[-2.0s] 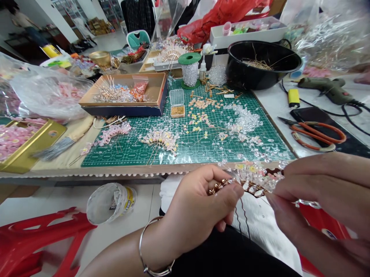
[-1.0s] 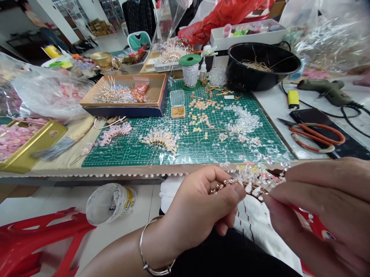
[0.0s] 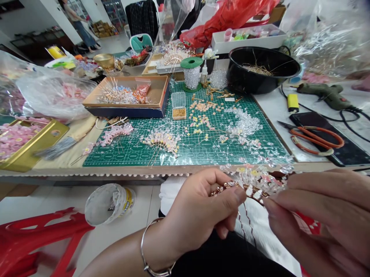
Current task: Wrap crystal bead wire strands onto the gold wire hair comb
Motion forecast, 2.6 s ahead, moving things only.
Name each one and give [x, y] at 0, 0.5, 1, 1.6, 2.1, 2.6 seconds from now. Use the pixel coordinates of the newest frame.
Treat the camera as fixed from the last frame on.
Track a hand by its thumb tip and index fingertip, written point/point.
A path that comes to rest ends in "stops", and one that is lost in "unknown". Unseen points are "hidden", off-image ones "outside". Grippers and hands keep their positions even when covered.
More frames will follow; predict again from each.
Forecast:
gold wire hair comb with crystal beads: [252, 183] [251, 182] [252, 183] [243, 175] [244, 179] [296, 247]
left hand: [248, 187]/[232, 195] [246, 186]/[231, 193] [249, 188]/[233, 195] [245, 181]/[241, 186] [243, 186]/[247, 185] [290, 249]/[280, 241]

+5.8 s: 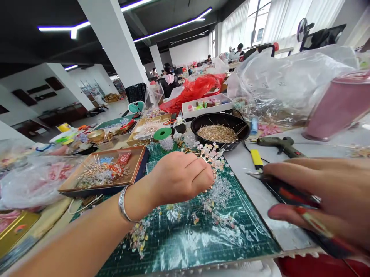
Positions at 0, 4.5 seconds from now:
gold wire hair comb with crystal beads: [208, 158] outside
orange-handled scissors: [301, 204] [288, 201]
left hand: [209, 173]/[208, 174] outside
right hand: [273, 200]/[269, 175] outside

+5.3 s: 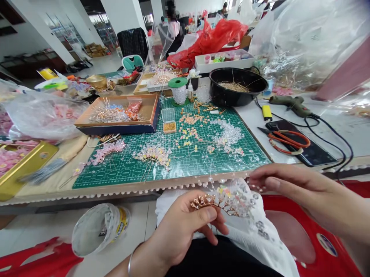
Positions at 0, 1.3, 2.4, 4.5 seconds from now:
gold wire hair comb with crystal beads: [227, 202] [217, 183] [217, 184] [183, 170]
left hand: [219, 210]/[215, 212] [206, 177]/[203, 188] [210, 179]/[207, 189] [191, 181]/[185, 176]

